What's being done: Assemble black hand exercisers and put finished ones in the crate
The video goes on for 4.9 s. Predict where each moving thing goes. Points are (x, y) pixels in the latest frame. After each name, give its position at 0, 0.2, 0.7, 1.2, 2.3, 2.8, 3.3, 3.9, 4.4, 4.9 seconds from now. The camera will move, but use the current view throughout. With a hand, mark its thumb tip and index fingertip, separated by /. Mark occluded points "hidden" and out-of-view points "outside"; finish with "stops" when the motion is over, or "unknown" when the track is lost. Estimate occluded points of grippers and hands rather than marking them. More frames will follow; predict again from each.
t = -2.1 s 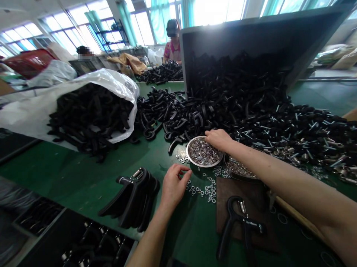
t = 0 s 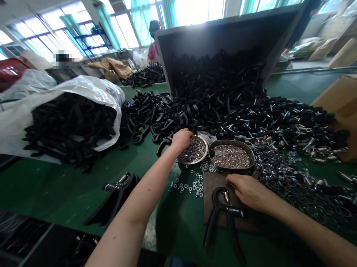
black hand exerciser: (224, 213) (224, 213) (224, 213) (223, 213) (226, 213) (219, 202) (225, 208) stops
wooden-handled hammer: (258, 176) (258, 176) (258, 176) (258, 176) (300, 251) (338, 255) (292, 211) (292, 211) hidden hidden
left hand: (190, 139)/(192, 139) (192, 138)/(194, 139) (195, 148)/(198, 143) (217, 204)/(215, 206) (223, 226)/(222, 205) (222, 218)/(223, 204) (240, 239)/(230, 212) (234, 162)/(234, 160) (224, 166)/(224, 164) (201, 196)/(198, 193)
right hand: (238, 187)/(230, 189) (239, 187)/(230, 189) (234, 181)/(231, 179) (228, 189)/(226, 193) (267, 224)/(251, 205) (284, 219)/(276, 203) (239, 162)/(241, 160) (246, 154)/(243, 152) (231, 186)/(230, 186) (223, 187)/(223, 188)

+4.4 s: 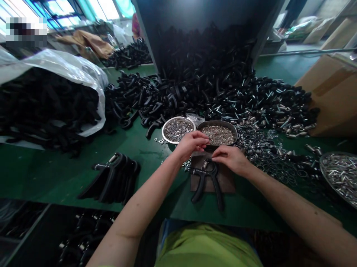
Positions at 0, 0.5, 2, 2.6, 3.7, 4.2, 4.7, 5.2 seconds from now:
black hand exerciser: (208, 178) (208, 180) (211, 178) (212, 180) (123, 162) (105, 174) hidden hidden
stack of black hand exercisers: (114, 178) (114, 178) (114, 178) (114, 178) (114, 178) (114, 178) (97, 183) (110, 186)
wooden-handled hammer: hidden hidden (257, 159) (241, 173) hidden (232, 173) hidden hidden
left hand: (208, 142)/(208, 140) (186, 167)/(185, 166) (210, 173)/(207, 169) (207, 178)/(200, 173) (116, 166)/(117, 163) (79, 168)/(95, 182) (83, 175)/(103, 174) (119, 215)/(124, 190)
right hand: (213, 158)/(213, 158) (207, 160)/(207, 162) (256, 169)/(248, 151) (248, 178)/(237, 162) unknown

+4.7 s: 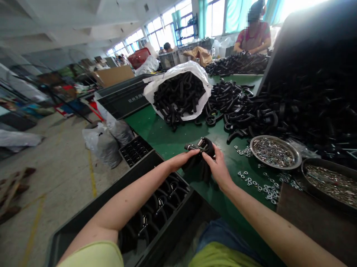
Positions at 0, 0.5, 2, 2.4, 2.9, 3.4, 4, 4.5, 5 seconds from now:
stack of black hand exercisers: (201, 159) (203, 167) (109, 265) (119, 259) (125, 257) (125, 256) (129, 251) hidden hidden
left hand: (201, 150)/(204, 155) (208, 194)/(214, 176) (113, 255)/(118, 260) (122, 251)/(128, 255) (127, 250)/(134, 256) (125, 248)/(131, 254) (137, 228)/(134, 218) (169, 167)/(167, 161) (322, 137)/(319, 133)
right hand: (205, 156)/(209, 142) (202, 178)/(215, 151) (189, 196)/(185, 177) (189, 194)/(186, 177) (188, 193)/(184, 177) (189, 193)/(184, 178) (189, 193)/(185, 180) (204, 211)/(199, 202) outside/(338, 226)

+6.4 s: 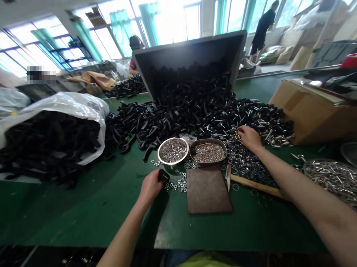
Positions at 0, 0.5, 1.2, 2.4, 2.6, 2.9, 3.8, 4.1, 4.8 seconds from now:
black curved handle: (163, 177) (185, 200) (199, 225) (206, 237) (210, 239) (215, 225) (199, 206) (201, 209) (195, 202)
metal spring: (238, 132) (206, 204) (209, 205) (212, 209) (212, 210) (219, 205) (194, 184) (196, 186) (188, 185)
adjustment screw with black knob: hidden hidden hidden hidden hidden hidden (221, 180) (208, 198) (204, 198)
left hand: (163, 179)/(164, 176) (199, 203)/(194, 198) (211, 218)/(207, 213) (200, 210)/(215, 223) (209, 213)/(217, 224) (216, 207)/(219, 217) (194, 186)/(199, 194) (198, 191)/(202, 200) (193, 191)/(195, 197)
right hand: (238, 133)/(237, 131) (204, 210)/(203, 203) (208, 208)/(206, 199) (216, 216)/(215, 217) (213, 214)/(208, 211) (222, 189)/(219, 192) (227, 181)/(222, 176) (210, 199)/(204, 196) (204, 197)/(200, 192)

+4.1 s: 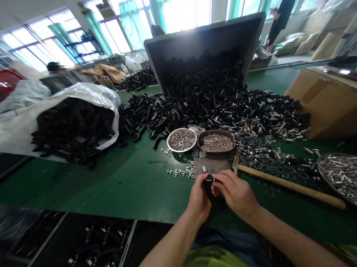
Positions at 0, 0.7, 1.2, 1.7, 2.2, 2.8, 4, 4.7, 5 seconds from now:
black curved handle: (209, 190) (204, 183) (206, 177) (211, 182) stops
metal spring: (205, 170) (198, 168) (209, 165) (215, 171) stops
adjustment screw with black knob: (216, 180) (213, 180) (214, 183) (214, 189) stops
small metal pin: hidden hidden hidden hidden hidden hidden (186, 136) (203, 158) hidden
left hand: (207, 175)/(211, 182) (203, 174)/(204, 179) (217, 187)/(205, 172) (219, 196)/(209, 177) (219, 195)/(209, 178) (218, 193)/(208, 177) stops
right hand: (219, 180)/(213, 179) (213, 178)/(209, 175) (210, 171)/(210, 177) (180, 142)/(179, 143) (178, 136)/(177, 138) (172, 144)/(170, 145) (186, 135)/(186, 135) (203, 155)/(205, 158) (212, 169)/(212, 172)

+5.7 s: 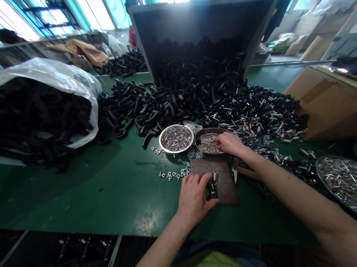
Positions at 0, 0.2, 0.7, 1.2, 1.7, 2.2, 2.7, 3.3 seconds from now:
wooden-handled hammer: (254, 175) (254, 175) (254, 175) (254, 175) (254, 175) (283, 189) (275, 232) (288, 208)
black curved handle: (211, 188) (212, 188) (195, 186) (202, 193) (204, 189) stops
metal spring: (215, 177) (215, 176) (195, 163) (204, 169) (214, 176) (215, 180) stops
adjustment screw with black knob: (214, 195) (214, 195) (188, 172) (194, 178) (210, 193) (211, 198) stops
left hand: (216, 201)/(212, 176) (216, 200)/(214, 177) (186, 168)/(195, 171) (191, 173)/(203, 175) (216, 202)/(209, 177) (213, 205)/(205, 185) (214, 206)/(206, 185) (216, 204)/(204, 184)
right hand: (219, 146)/(219, 147) (219, 143)/(218, 144) (224, 144)/(222, 144) (210, 177)/(211, 180) (215, 183)/(216, 185) (254, 178)/(256, 174) (244, 197)/(233, 191) (254, 184)/(251, 173)

